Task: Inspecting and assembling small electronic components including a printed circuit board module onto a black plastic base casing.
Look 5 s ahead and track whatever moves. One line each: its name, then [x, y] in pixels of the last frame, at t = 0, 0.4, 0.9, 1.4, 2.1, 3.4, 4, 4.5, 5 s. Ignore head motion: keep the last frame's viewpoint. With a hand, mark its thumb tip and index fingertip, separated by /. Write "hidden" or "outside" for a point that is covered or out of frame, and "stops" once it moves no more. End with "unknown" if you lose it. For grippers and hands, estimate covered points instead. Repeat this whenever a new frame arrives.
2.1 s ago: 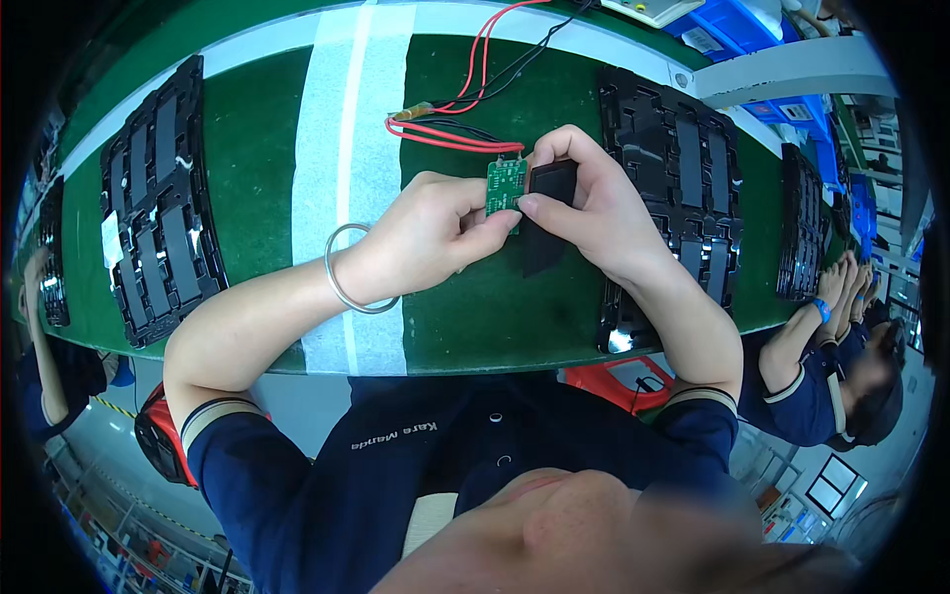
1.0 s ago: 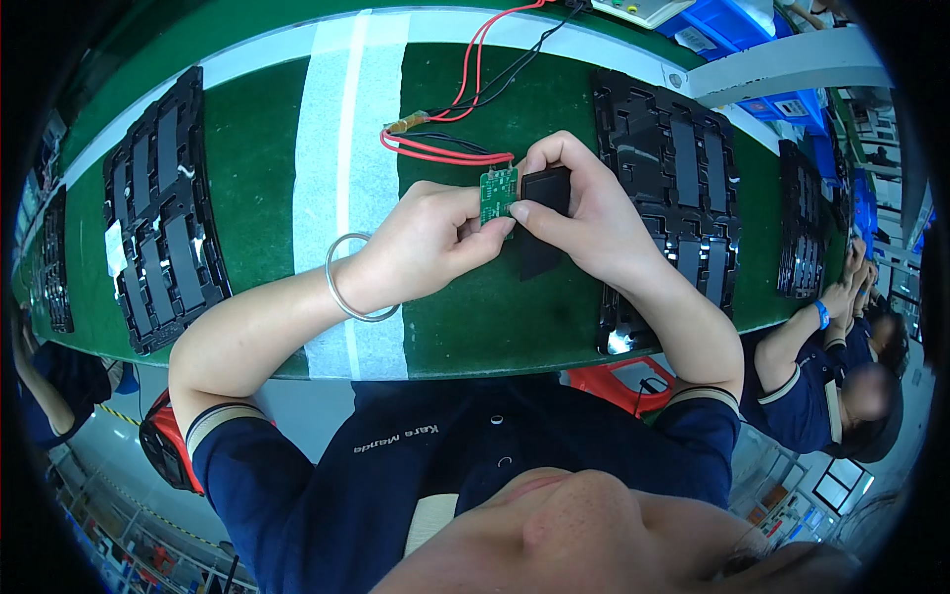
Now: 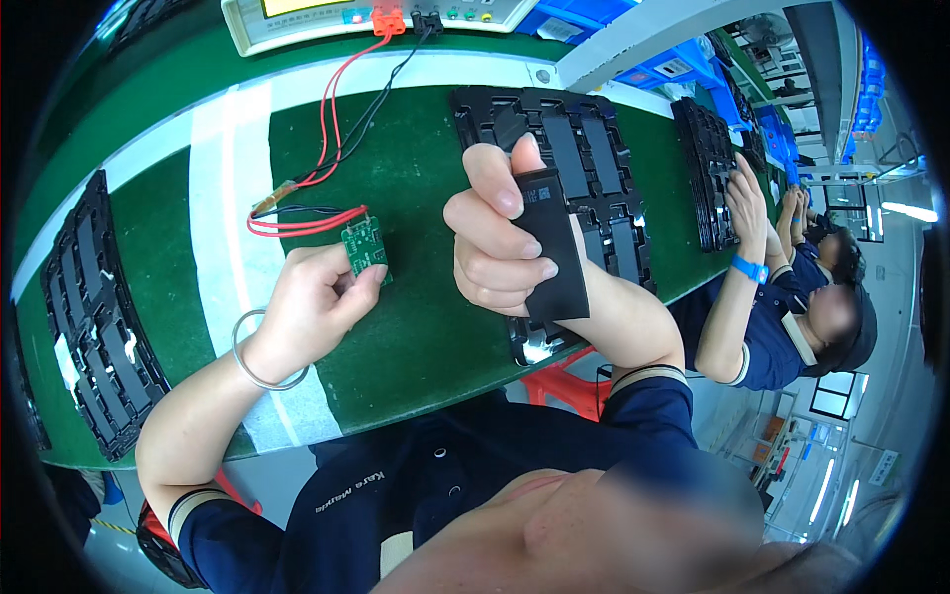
green circuit board with test leads: [365, 247] [365, 249] [369, 254] [363, 242] [375, 241] [367, 259] [366, 229] stops
flat black battery: [551, 245] [553, 247] [549, 250] [426, 253] [415, 261] [412, 267] [417, 252] [449, 243] [548, 164]
left hand: [379, 271]/[361, 286] [377, 274]/[359, 289] [381, 276]/[358, 293] [379, 264]/[364, 286] [386, 269]/[366, 287] [375, 279]/[367, 303] [379, 248]/[368, 274] [381, 245]/[368, 260] [380, 252]/[365, 270]
right hand: [531, 130]/[519, 207] [522, 140]/[540, 228] [534, 140]/[543, 231] [408, 197]/[399, 186] [392, 254]/[397, 215] [389, 272]/[393, 236] [384, 243]/[389, 213] [406, 220]/[400, 181] [531, 123]/[526, 100]

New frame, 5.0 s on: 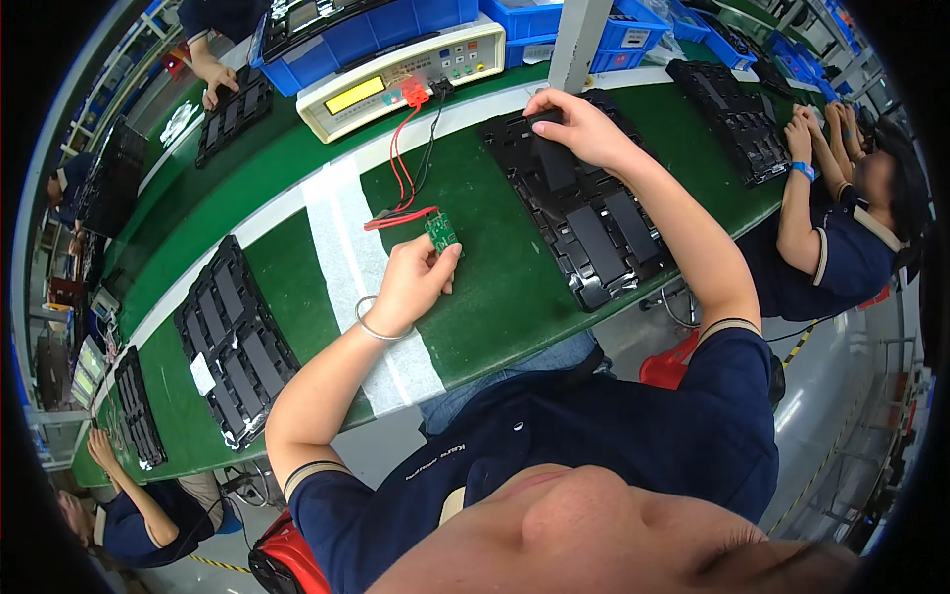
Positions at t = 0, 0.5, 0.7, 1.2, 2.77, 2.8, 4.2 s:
flat black battery: [577, 144] [577, 144] [577, 144] [583, 139] [478, 236] stops
right hand: [538, 130]/[528, 115] [547, 145]/[535, 111] [557, 111]/[555, 90] [564, 119]/[558, 99] [458, 240]/[454, 215] stops

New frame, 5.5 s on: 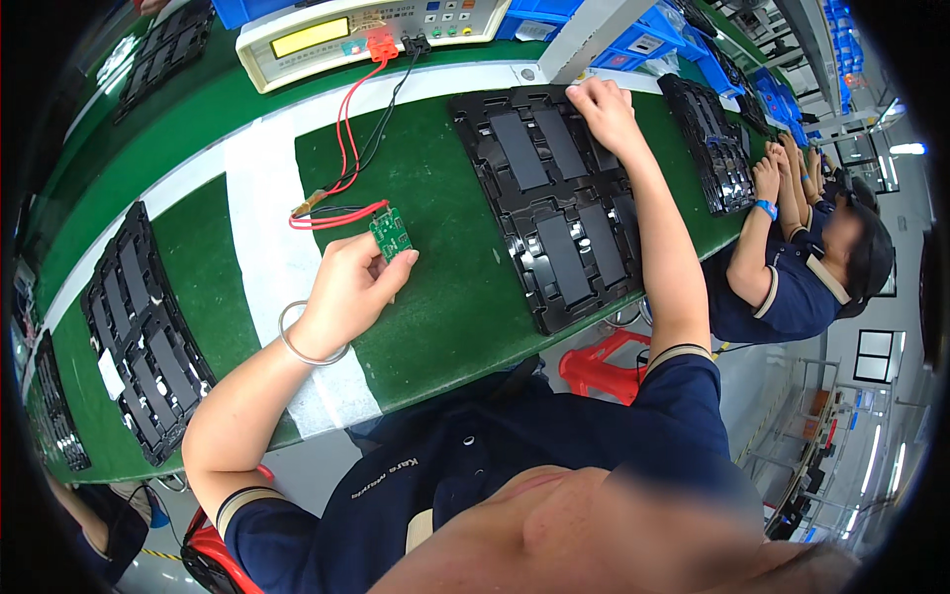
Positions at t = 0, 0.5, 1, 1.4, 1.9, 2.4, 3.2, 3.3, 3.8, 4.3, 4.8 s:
flat black battery: [598, 140] [552, 135] [442, 232] [442, 232] [442, 233] [441, 235] [439, 237] [440, 237] [436, 231] [433, 240] [433, 253]
left hand: [411, 256]/[397, 269] [412, 254]/[393, 267] [414, 252]/[398, 260] [415, 250]/[399, 262] [413, 251]/[410, 250] [417, 254]/[406, 259] [415, 257]/[404, 261] [417, 256]/[406, 260] [415, 249]/[397, 262] stops
right hand: [572, 86]/[579, 91] [540, 97]/[526, 63] [414, 232]/[397, 151] [413, 232]/[396, 153] [414, 233]/[392, 160] [413, 235]/[390, 164] [414, 238]/[391, 177] [414, 237]/[391, 177] [411, 229]/[400, 184] [412, 242]/[397, 207] [408, 244]/[401, 218]

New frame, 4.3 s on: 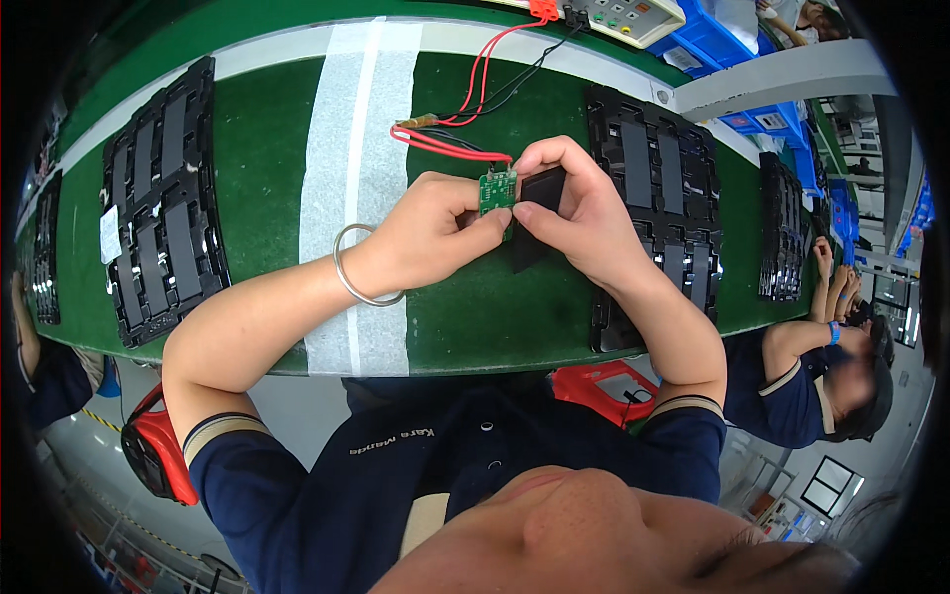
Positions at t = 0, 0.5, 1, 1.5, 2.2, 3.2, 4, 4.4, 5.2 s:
green circuit board with test leads: [497, 193] [491, 195] [491, 186] [481, 190] [457, 160] [487, 178] [486, 187] stops
flat black battery: [536, 218] [528, 230] [549, 223] [718, 164] [698, 180] stops
flat black battery: [699, 273] [699, 273] [699, 273] [699, 273] [699, 273] [675, 241] [538, 208] [538, 205] [541, 213]
left hand: [502, 219]/[487, 231] [496, 220]/[481, 228] [496, 212]/[477, 218] [493, 213]/[483, 221] [469, 163]/[486, 157] [494, 188]/[503, 185] [495, 207]/[503, 197] [499, 212]/[507, 199] [493, 209]/[500, 187]
right hand: [518, 212]/[519, 170] [511, 212]/[514, 182] [530, 208]/[535, 177] [717, 141]/[726, 127] [717, 202]/[708, 198] [676, 231]/[678, 206] [517, 198]/[523, 181] [519, 196]/[523, 176] [531, 181]/[525, 150]

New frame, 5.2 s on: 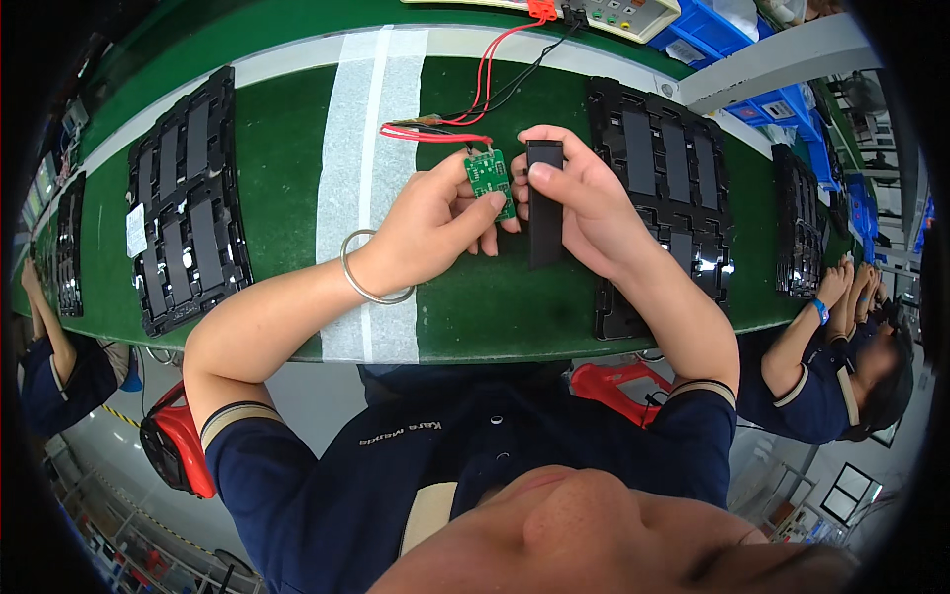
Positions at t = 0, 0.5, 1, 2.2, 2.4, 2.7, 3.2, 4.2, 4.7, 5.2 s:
green circuit board with test leads: [490, 184] [496, 189] [494, 187] [485, 179] [487, 186] [478, 182] [490, 197] [502, 202] [493, 191] [497, 195]
flat black battery: [545, 203] [540, 208] [539, 212] [533, 209] [536, 204] [580, 215] [724, 280] [716, 270] [711, 264] [711, 264]
flat black battery: [680, 254] [680, 254] [680, 254] [680, 254] [680, 254] [680, 254] [680, 254] [661, 255] [537, 204] [537, 209]
left hand: [498, 200]/[504, 179] [504, 210]/[505, 194] [514, 211]/[503, 205] [503, 186]/[502, 196] [489, 169]/[499, 193] [478, 159]/[489, 186] [489, 176]/[491, 207] [506, 182]/[510, 212] [493, 168]/[502, 199] [504, 183]/[502, 208]
right hand: [531, 171]/[526, 143] [511, 196]/[527, 166] [509, 197]/[528, 170] [510, 187]/[514, 159] [512, 181]/[519, 156] [544, 206]/[551, 162] [721, 253]/[733, 239] [655, 236]/[661, 200] [516, 193]/[518, 155] [511, 197]/[519, 165]

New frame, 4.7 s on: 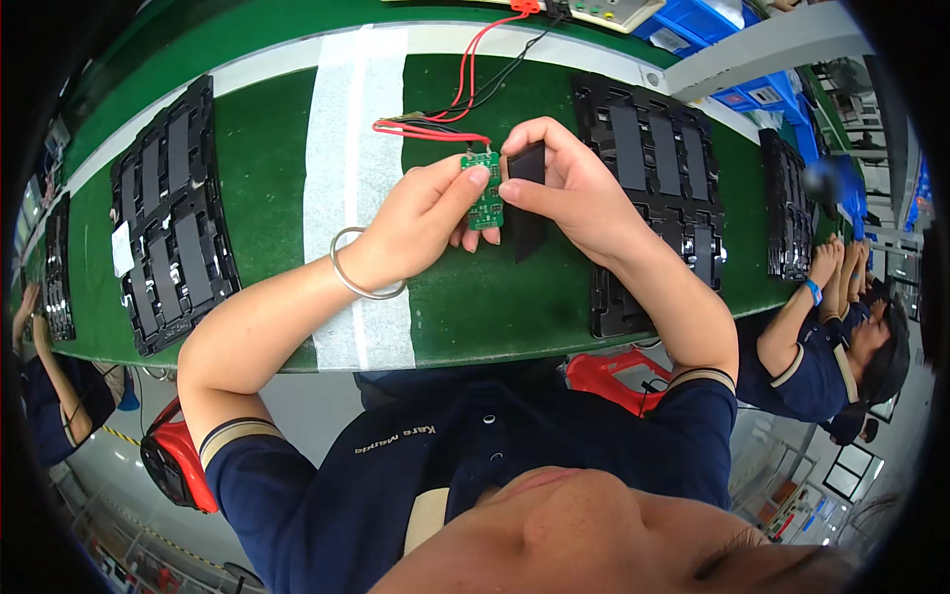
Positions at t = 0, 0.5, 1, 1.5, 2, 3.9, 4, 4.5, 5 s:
green circuit board with test leads: [481, 190] [485, 194] [477, 192] [478, 195] [482, 189] [487, 194] [487, 194] [497, 200] [490, 194]
flat black battery: [527, 202] [527, 206] [524, 213] [523, 215] [534, 210] [675, 285] stops
flat black battery: [648, 273] [648, 273] [648, 273] [648, 273] [648, 273] [648, 273] [646, 276] [598, 233] [543, 213]
left hand: [480, 167]/[490, 198] [492, 182]/[491, 206] [497, 191]/[495, 202] [496, 196]/[500, 197] [482, 164]/[490, 198] [484, 169]/[494, 207] [487, 171]/[494, 208] [494, 180]/[502, 212] [486, 171]/[496, 208]
right hand: [505, 191]/[505, 152] [499, 195]/[506, 162] [510, 195]/[491, 155] [503, 208]/[486, 159] [509, 205]/[494, 151] [653, 215]/[655, 217] [657, 242]/[664, 235] [592, 203]/[587, 161] [534, 196]/[536, 164]

